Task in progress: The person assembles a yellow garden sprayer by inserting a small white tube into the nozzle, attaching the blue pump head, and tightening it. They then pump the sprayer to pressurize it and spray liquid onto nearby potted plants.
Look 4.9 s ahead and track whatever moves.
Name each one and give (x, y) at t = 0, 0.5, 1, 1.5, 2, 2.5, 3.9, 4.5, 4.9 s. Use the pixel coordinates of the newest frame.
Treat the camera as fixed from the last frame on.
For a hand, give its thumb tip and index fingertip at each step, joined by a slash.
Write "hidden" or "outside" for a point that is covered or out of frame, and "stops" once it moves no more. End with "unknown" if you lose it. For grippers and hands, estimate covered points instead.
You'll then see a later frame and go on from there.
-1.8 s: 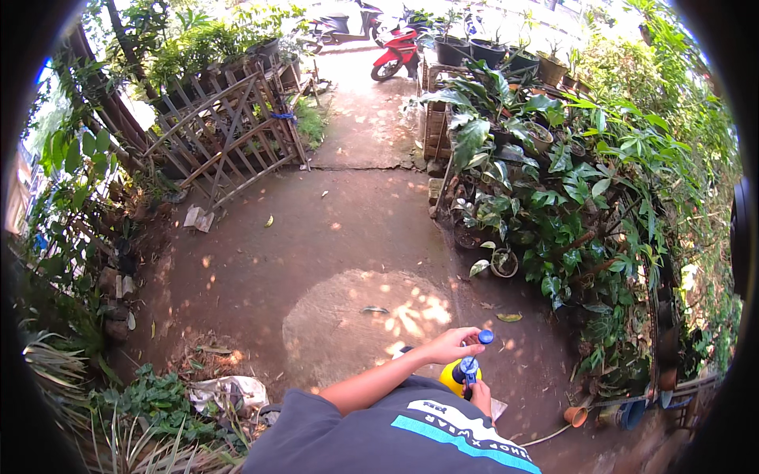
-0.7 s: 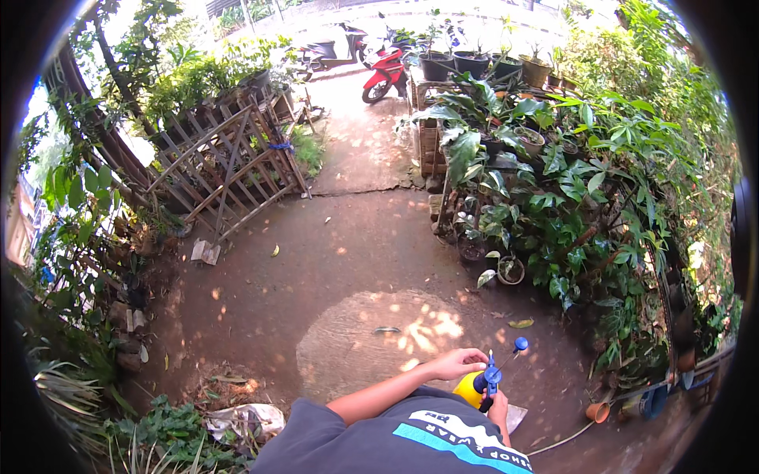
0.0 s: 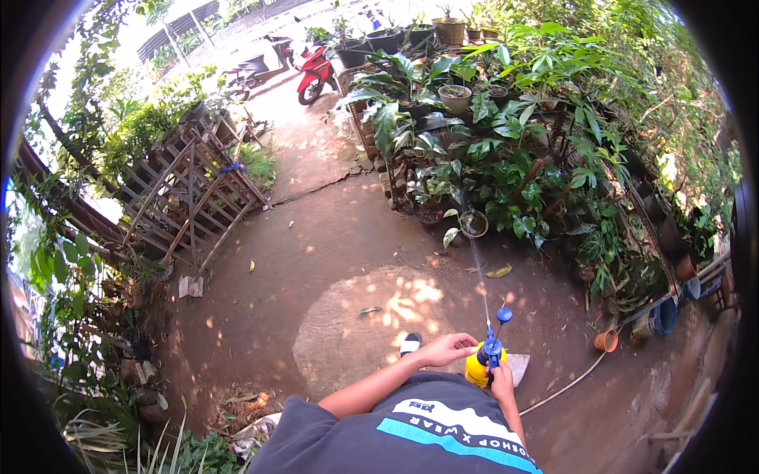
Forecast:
yellow garden sprayer with blue pump head: (487, 358) (488, 381) (493, 389) (497, 398) (496, 407) (503, 408) (552, 395) (577, 336) (603, 360)
left hand: (473, 350)/(475, 344) (484, 373)/(484, 366) (485, 383)/(485, 371) (532, 374)/(519, 375) (541, 380)/(527, 383) (535, 389)/(525, 387) (587, 383)/(577, 382) (576, 312)/(567, 314) (601, 339)/(592, 340)
right hand: (494, 368)/(487, 364) (497, 390)/(490, 386) (500, 399)/(493, 398) (500, 402)/(493, 401) (495, 411)/(488, 407) (501, 410)/(497, 407) (539, 411)/(534, 407) (578, 358)/(578, 350) (609, 367)/(599, 367)

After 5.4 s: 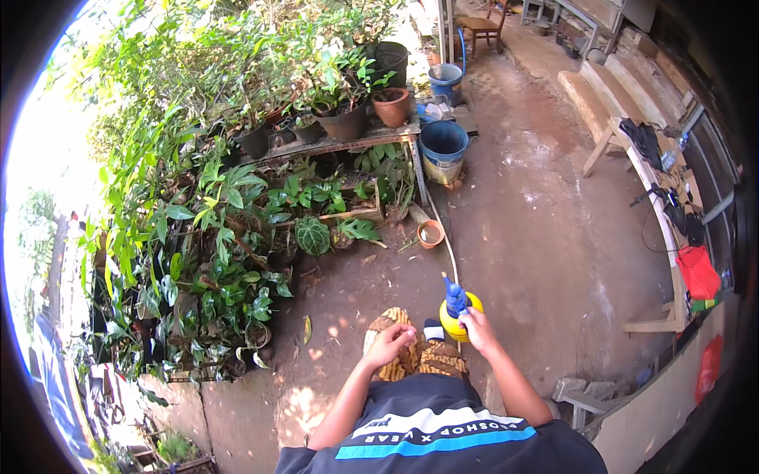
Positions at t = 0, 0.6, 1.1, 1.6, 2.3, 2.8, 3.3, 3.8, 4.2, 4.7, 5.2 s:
yellow garden sprayer with blue pump head: (459, 310) (513, 291) (504, 294) (485, 274) (549, 216) (602, 156) (622, 126) (615, 85) (588, 59) (566, 41) (549, 19)
left hand: (411, 332)/(413, 332) (371, 216)/(377, 216) (416, 264)/(421, 263) (453, 270)/(455, 268) (515, 234)/(508, 207) (600, 177)/(604, 153) (625, 141)/(619, 126) (616, 103)/(603, 79) (562, 61)/(578, 71) (547, 47)/(553, 52) (536, 27)/(544, 28)
right hand: (462, 315)/(459, 320) (521, 292)/(517, 295) (512, 291)/(510, 297) (498, 282)/(493, 284) (585, 216)/(572, 225) (616, 160)/(613, 163) (627, 122)/(631, 124) (620, 81)/(623, 82) (600, 43)/(601, 47) (578, 30)/(577, 34) (561, 7)/(558, 12)

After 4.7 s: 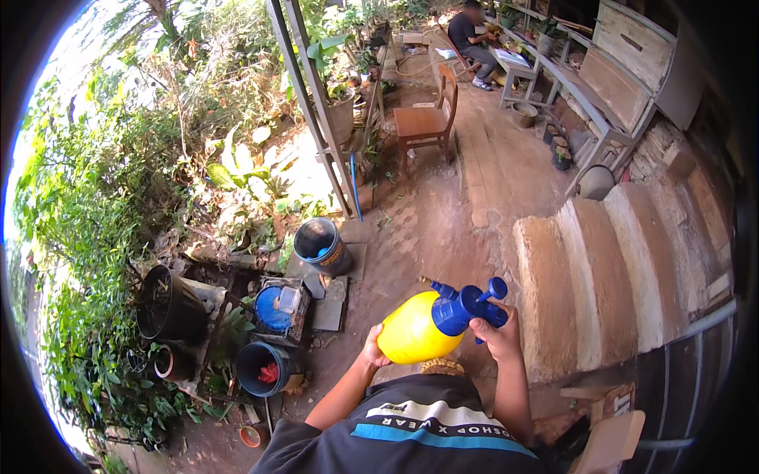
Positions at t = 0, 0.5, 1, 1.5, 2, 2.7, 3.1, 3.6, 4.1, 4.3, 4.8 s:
yellow garden sprayer with blue pump head: (434, 322) (448, 205) (437, 123) (398, 114) (370, 111) (320, 179) (269, 244) (229, 315) (206, 380) (199, 385) (181, 414)
left hand: (379, 325)/(408, 320) (420, 215)/(444, 212) (427, 139)/(440, 138) (391, 131)/(399, 132) (385, 181)/(383, 179) (386, 260)/(380, 252) (337, 294)/(335, 288) (289, 331)/(290, 326) (243, 429)/(245, 420) (240, 439)/(243, 430) (203, 468)/(206, 461)
right hand: (470, 320)/(475, 314) (485, 176)/(474, 191) (456, 96)/(454, 111) (405, 91)/(413, 100) (375, 97)/(379, 107) (316, 157)/(320, 167) (263, 235)/(270, 244) (226, 310)/(231, 315) (197, 358)/(204, 365) (189, 361)/(194, 370) (171, 400)/(178, 406)

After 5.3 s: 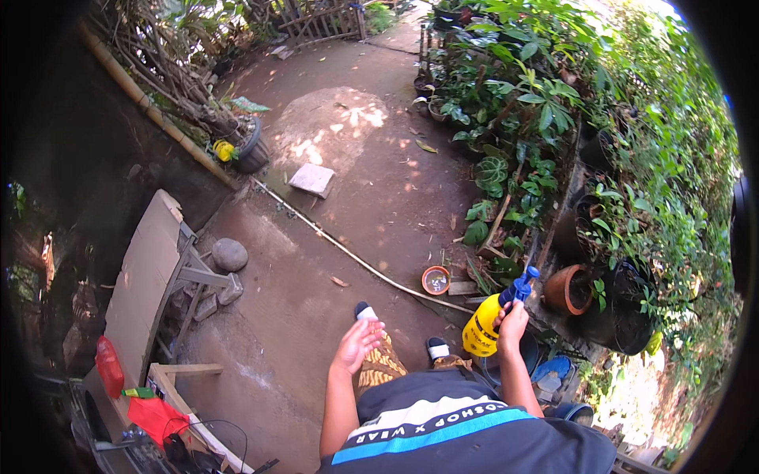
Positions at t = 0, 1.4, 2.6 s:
yellow garden sprayer with blue pump head: (492, 318) (392, 125) (365, 81)
left hand: (364, 322)/(375, 320) (312, 122)/(320, 128) (316, 121)/(318, 123)
right hand: (518, 301)/(505, 308) (403, 116)/(396, 124) (377, 75)/(371, 81)

